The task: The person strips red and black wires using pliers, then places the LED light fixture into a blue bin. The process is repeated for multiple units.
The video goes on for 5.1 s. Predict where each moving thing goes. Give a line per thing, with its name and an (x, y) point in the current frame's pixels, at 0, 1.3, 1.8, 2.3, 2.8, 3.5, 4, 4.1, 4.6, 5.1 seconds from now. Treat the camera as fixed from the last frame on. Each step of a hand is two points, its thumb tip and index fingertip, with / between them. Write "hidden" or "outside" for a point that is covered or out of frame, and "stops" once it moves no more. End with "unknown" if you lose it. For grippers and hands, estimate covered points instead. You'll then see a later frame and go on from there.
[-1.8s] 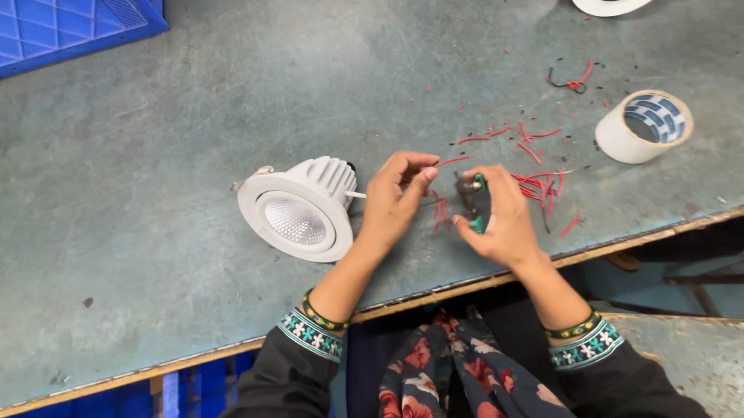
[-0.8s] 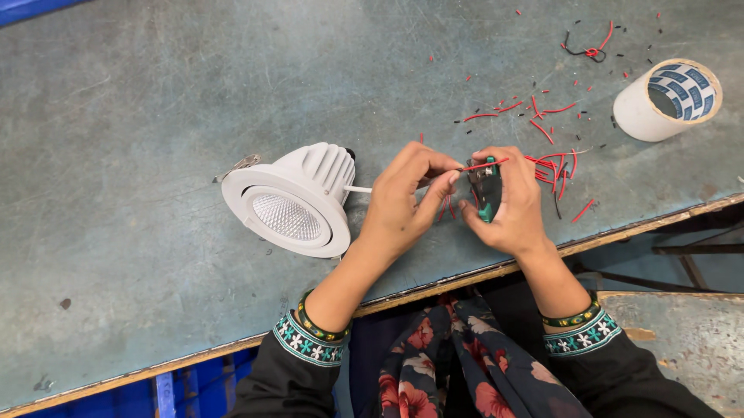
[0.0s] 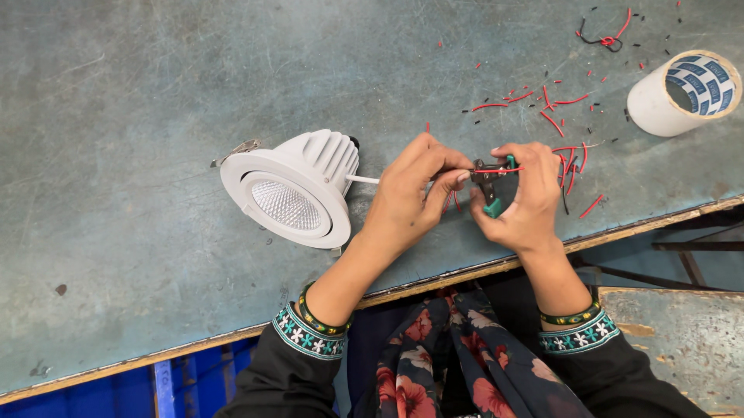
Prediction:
green-handled wire stripping pliers: (496, 186) (513, 173) (515, 171) (476, 151) (476, 153) (479, 154) (482, 153) (482, 153) (479, 172) (476, 185)
left hand: (462, 176)/(463, 165) (454, 167)/(455, 156) (445, 156)/(439, 143) (438, 147)/(433, 136) (444, 151)/(443, 138) (443, 152)/(443, 143) (442, 151)/(444, 141) (442, 151)/(444, 141) (458, 174)/(441, 167) (449, 173)/(453, 177)
right hand: (476, 190)/(499, 152) (487, 183)/(516, 145) (484, 185)/(514, 140) (455, 166)/(473, 121) (459, 162)/(473, 127) (464, 153)/(479, 130) (466, 150)/(486, 136) (465, 150)/(485, 138) (458, 181)/(466, 164) (463, 209)/(455, 185)

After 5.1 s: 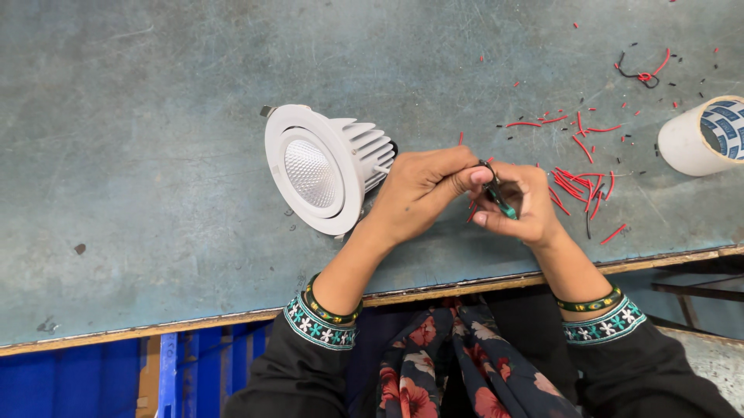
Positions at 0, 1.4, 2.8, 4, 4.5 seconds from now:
white LED light fixture: (324, 166) (325, 170) (323, 171) (326, 168) (351, 153)
green-handled wire stripping pliers: (498, 195) (517, 164) (504, 179) (503, 177) (493, 192)
left hand: (482, 175)/(482, 181) (471, 166)/(475, 162) (477, 173)/(475, 172) (478, 170)/(472, 170) (474, 193)/(455, 204)
right hand: (481, 217)/(477, 193) (491, 187)/(499, 152) (489, 186)/(502, 161) (488, 181)/(508, 165) (493, 214)/(494, 182)

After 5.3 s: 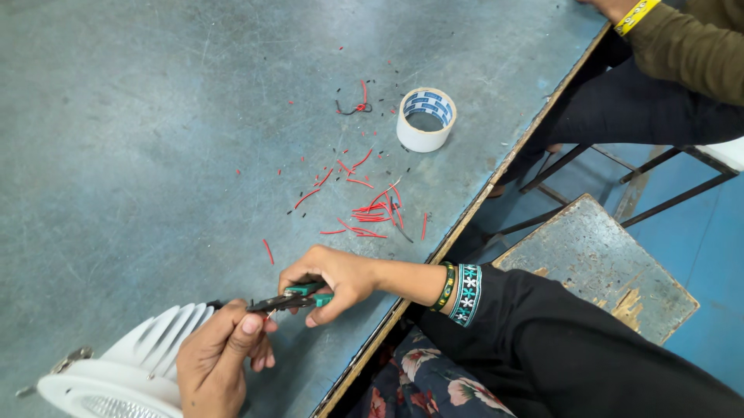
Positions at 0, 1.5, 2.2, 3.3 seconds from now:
white LED light fixture: (128, 369) outside (134, 407) (432, 3)
green-handled wire stripping pliers: (291, 301) (338, 232) (411, 227) (468, 241)
left hand: (250, 318)/(270, 327) (258, 329)/(286, 330) (190, 417)/outside outside
right hand: (315, 325)/(297, 312) (350, 252)/(327, 261) (402, 255)/(380, 215) (441, 254)/(440, 216)

